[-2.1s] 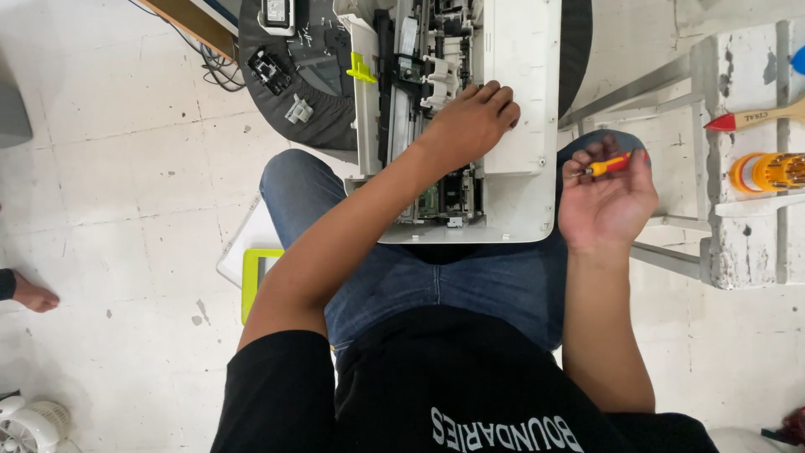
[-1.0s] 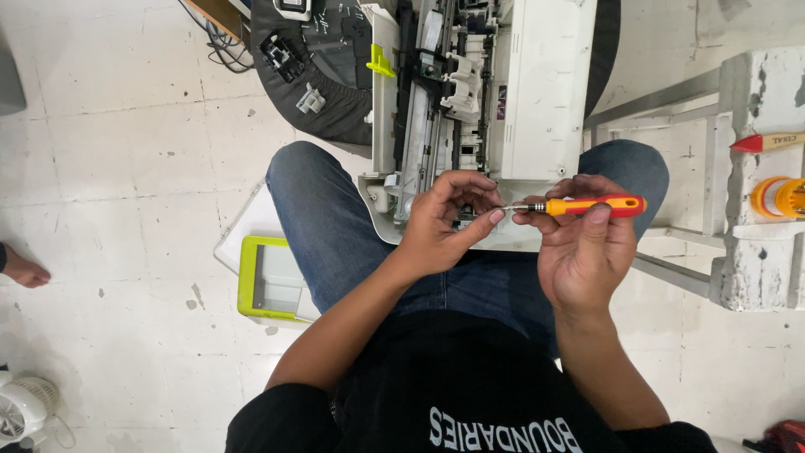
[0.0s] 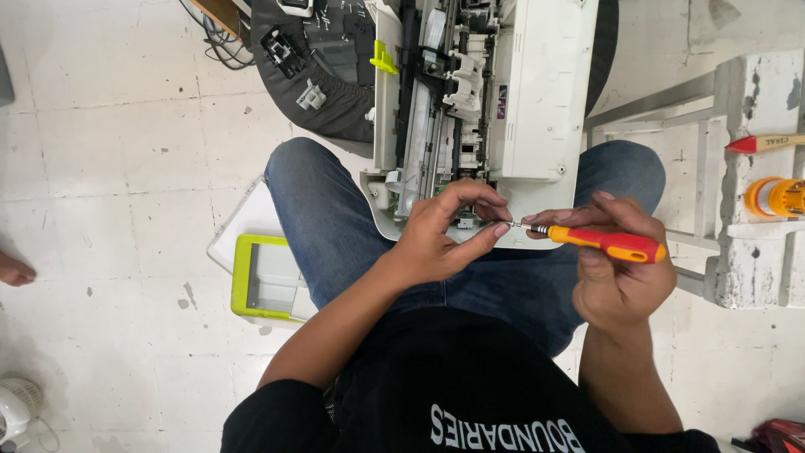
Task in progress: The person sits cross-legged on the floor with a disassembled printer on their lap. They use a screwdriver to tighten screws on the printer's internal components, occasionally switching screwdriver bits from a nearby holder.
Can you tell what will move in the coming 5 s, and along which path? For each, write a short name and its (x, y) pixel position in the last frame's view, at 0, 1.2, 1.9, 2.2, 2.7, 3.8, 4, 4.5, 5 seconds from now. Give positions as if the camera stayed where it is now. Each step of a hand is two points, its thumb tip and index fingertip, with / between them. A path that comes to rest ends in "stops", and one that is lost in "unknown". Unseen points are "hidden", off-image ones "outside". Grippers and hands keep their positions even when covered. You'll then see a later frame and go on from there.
red and yellow screwdriver: (599, 240) (567, 229) (556, 234) (550, 236) (546, 225) (534, 216) (532, 216) (523, 221) (524, 226)
small silver screw: (511, 224) (503, 225) (503, 226) (501, 228) (496, 225) (485, 219) (483, 219) (481, 219) hidden
metal screwdriver bit: (521, 226) (508, 224) (507, 227) (506, 228) (502, 223) (491, 219) (490, 218) (485, 218) (485, 223)
left hand: (503, 228)/(499, 201) (502, 236)/(498, 205) (502, 240)/(498, 202) (504, 237)/(502, 205) (496, 228)/(499, 199) (487, 222)/(492, 192) (487, 222)/(490, 193) (484, 222)/(485, 203) (484, 226)/(482, 211)
right hand: (590, 249)/(604, 202) (556, 235)/(594, 216) (548, 241)/(569, 216) (540, 243)/(560, 225) (556, 230)/(572, 201) (541, 223)/(562, 202) (540, 223)/(561, 201) (529, 230)/(552, 212) (524, 234)/(554, 216)

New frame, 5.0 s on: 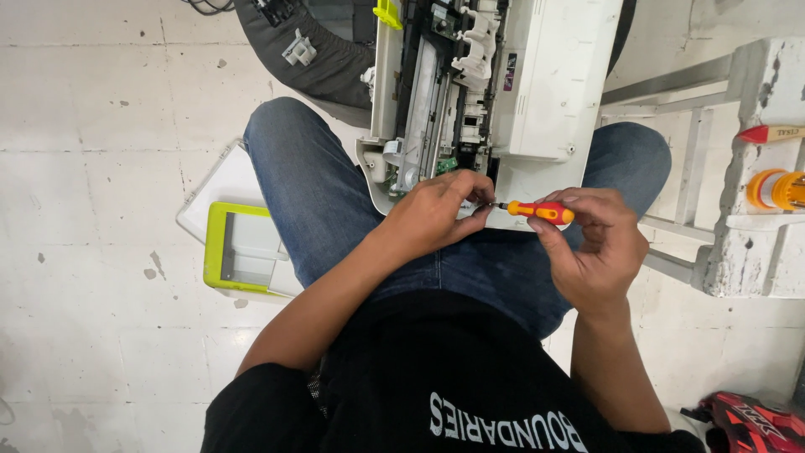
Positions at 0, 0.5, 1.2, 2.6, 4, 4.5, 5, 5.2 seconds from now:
red and yellow screwdriver: (538, 210) (538, 214) (548, 219) (588, 205) (556, 230) (593, 235) (632, 259) (637, 264)
small silver screw: hidden hidden hidden (496, 209) (515, 264) (505, 249) (510, 246) (508, 243)
metal screwdriver bit: (496, 205) (496, 210) (500, 209) (519, 218) (535, 262) (526, 254) stops
left hand: (490, 208)/(491, 191) (487, 211)/(487, 203) (491, 210)/(486, 209) (492, 219)/(471, 201) (523, 268)/(512, 244) (517, 256)/(498, 231) (516, 248)/(488, 231) (513, 246)/(490, 230)
right hand: (537, 218)/(573, 202) (532, 221)/(568, 204) (539, 217)/(590, 216) (611, 206)/(630, 190) (594, 210)/(554, 215) (646, 233)/(627, 222) (670, 282)/(715, 249) (674, 284)/(718, 256)

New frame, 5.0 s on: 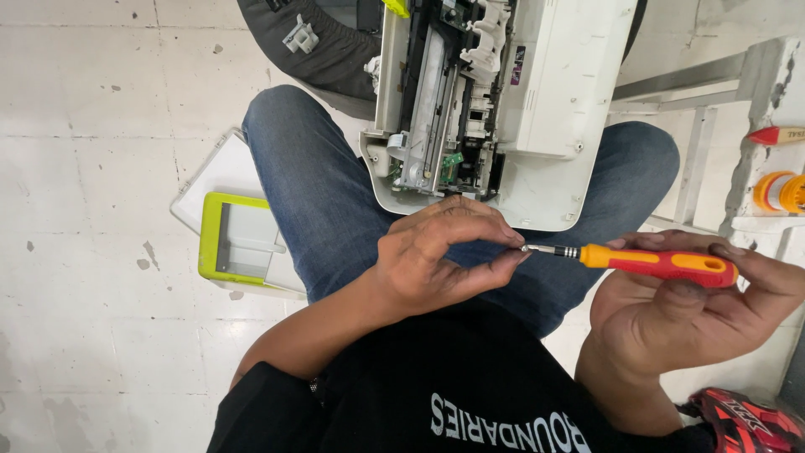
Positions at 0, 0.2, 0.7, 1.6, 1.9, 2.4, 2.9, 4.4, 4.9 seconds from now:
red and yellow screwdriver: (648, 263) (653, 268) (641, 269) (619, 260) (622, 256) (546, 181) (482, 180) (513, 194) (539, 209)
small silver screw: (525, 248) (522, 244) (521, 241) (521, 227) (520, 223) (510, 179) hidden hidden (481, 196)
metal screwdriver bit: (538, 248) (539, 249) (534, 244) (531, 232) (532, 227) (515, 180) hidden hidden (489, 198)
left hand: (529, 249)/(503, 232) (526, 247)/(504, 230) (522, 240)/(509, 230) (519, 228)/(515, 213) (513, 216)/(508, 202) (373, 144)/(353, 133) (315, 140)/(297, 128) (441, 204)/(430, 184) (486, 213)/(486, 155)
right hand: (690, 288)/(734, 254) (695, 291)/(737, 262) (676, 291)/(744, 275) (627, 279)/(710, 277) (629, 269)/(709, 270) (541, 193)/(567, 169) (488, 189)/(486, 170) (514, 208)/(530, 185) (545, 232)/(574, 206)

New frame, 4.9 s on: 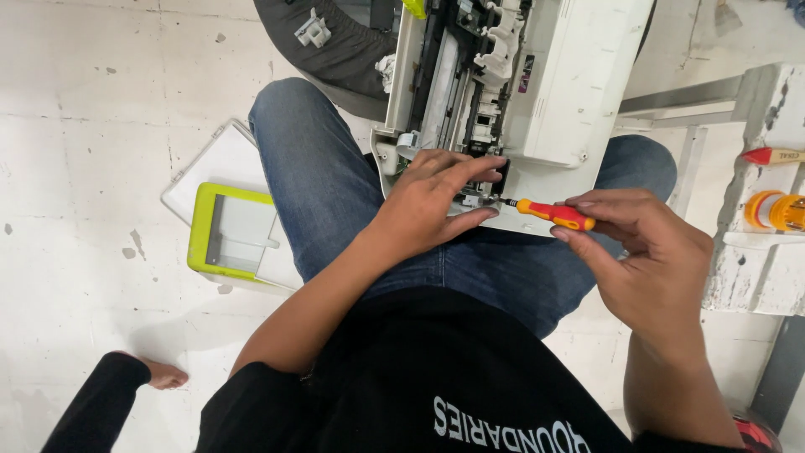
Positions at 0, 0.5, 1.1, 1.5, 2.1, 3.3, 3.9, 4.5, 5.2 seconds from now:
red and yellow screwdriver: (551, 213) (558, 218) (559, 220) (552, 225) (554, 220) (562, 217) (565, 213) (562, 211) (533, 236)
small silver screw: (494, 198) (496, 202) (495, 202) (495, 206) (497, 206) (503, 205) (506, 203) (500, 202) (509, 230)
metal screwdriver bit: (502, 200) (504, 204) (504, 204) (502, 208) (504, 207) (509, 205) (515, 204) (513, 203) (502, 224)
left hand: (495, 215)/(500, 157) (493, 208)/(499, 164) (495, 208)/(500, 167) (494, 210)/(503, 173) (497, 210)/(507, 173) (503, 215)/(505, 171) (507, 211)/(517, 173) (503, 208)/(517, 174) (500, 226)/(506, 198)
right hand: (556, 236)/(586, 212) (560, 242)/(594, 214) (561, 244)/(597, 219) (552, 246)/(582, 226) (557, 237)/(579, 220) (566, 233)/(594, 215) (561, 230)/(599, 203) (560, 226)/(595, 203) (497, 234)/(503, 217)

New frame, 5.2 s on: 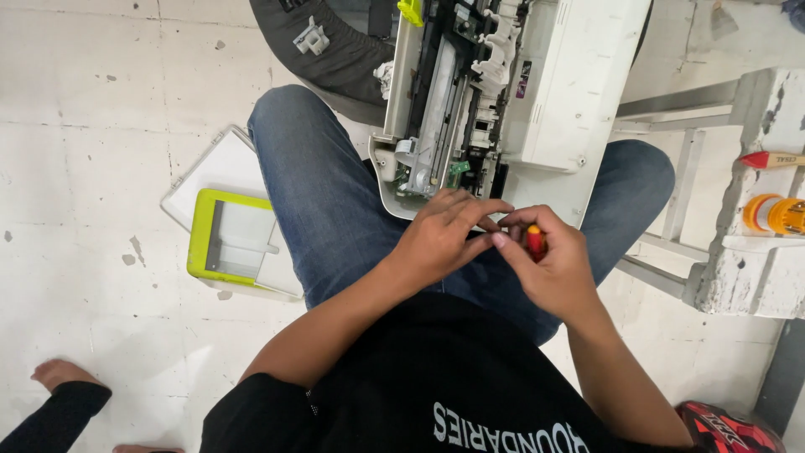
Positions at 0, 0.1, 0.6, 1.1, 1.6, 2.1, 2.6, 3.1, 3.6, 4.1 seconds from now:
red and yellow screwdriver: (535, 242) (531, 244) (593, 252) (640, 281) (660, 299) (776, 306) (781, 300) outside outside outside
small silver screw: (510, 236) (512, 240) (519, 260) (560, 272) (585, 258) (607, 246) stops
metal screwdriver bit: (503, 230) (510, 235) (545, 262) (595, 277) (639, 263) (788, 261) (786, 259) outside outside outside
left hand: (501, 232)/(507, 205) (497, 235)/(502, 206) (522, 268)/(534, 248) (558, 274)/(564, 269) (618, 260)/(628, 255) (606, 253)/(621, 240) (600, 259)/(614, 245) stops
right hand: (498, 240)/(505, 223) (492, 240)/(500, 230) (620, 239)/(609, 237) (653, 275)/(642, 274) (631, 266)/(642, 255) (776, 261)/outside (781, 264)/(798, 262) outside (804, 231)/outside outside

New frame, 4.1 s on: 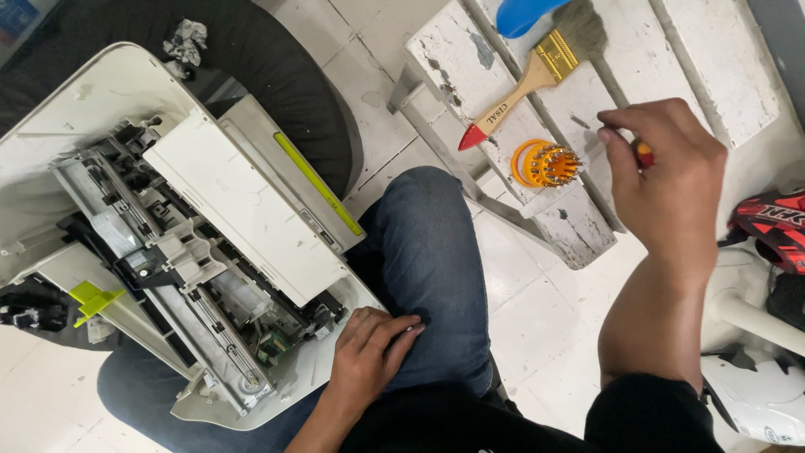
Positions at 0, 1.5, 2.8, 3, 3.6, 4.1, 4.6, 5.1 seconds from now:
red and yellow screwdriver: (642, 154) (571, 249) hidden hidden (563, 187) (380, 436) outside outside
small silver screw: (411, 327) (408, 334) (409, 343) (406, 345) (367, 347) (311, 431) outside outside
metal screwdriver bit: hidden hidden hidden hidden hidden (321, 436) outside outside
left hand: (422, 329)/(414, 317) (419, 332)/(411, 324) (416, 340)/(406, 333) (411, 344)/(404, 333) (383, 357)/(365, 338) (318, 435)/(305, 425) outside outside
right hand: (610, 124)/(605, 116) (525, 202)/(556, 203) (553, 163)/(573, 168) (542, 148)/(581, 159) (527, 209)/(527, 185) (335, 432)/(340, 438) outside outside

